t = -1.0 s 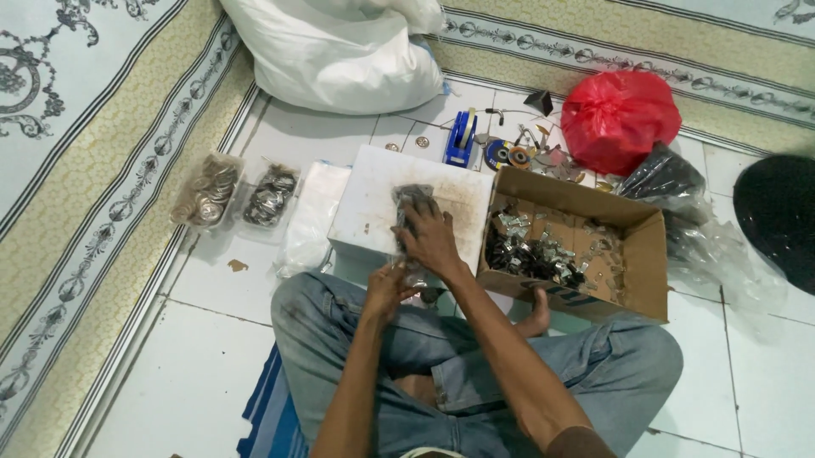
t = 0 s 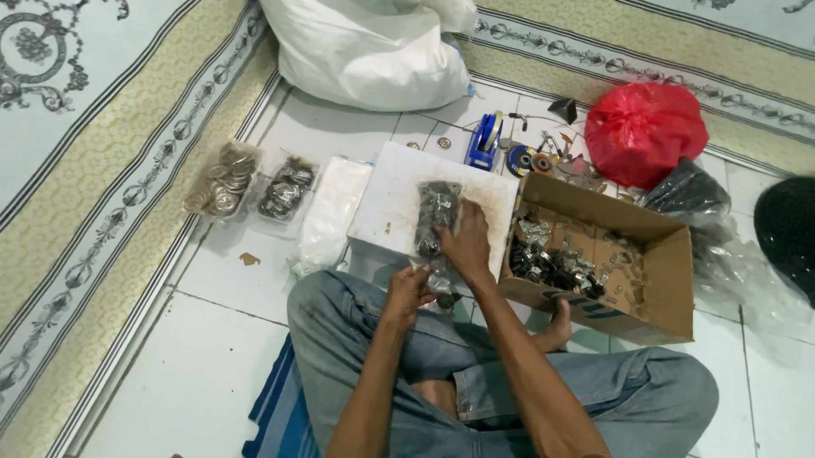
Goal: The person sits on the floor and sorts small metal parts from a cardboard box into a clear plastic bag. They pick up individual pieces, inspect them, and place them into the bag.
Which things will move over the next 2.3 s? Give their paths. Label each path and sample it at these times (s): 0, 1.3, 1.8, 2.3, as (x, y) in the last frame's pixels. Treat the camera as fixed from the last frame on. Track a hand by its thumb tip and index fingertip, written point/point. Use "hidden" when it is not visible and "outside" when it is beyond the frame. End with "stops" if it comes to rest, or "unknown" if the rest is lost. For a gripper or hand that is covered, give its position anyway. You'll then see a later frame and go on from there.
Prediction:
left hand: (431, 268)/(431, 270) (422, 259)/(418, 257) (431, 271)/(428, 258) (424, 272)/(420, 270)
right hand: (439, 230)/(461, 200) (457, 272)/(452, 266) (456, 283)/(455, 270) (455, 273)/(451, 276)

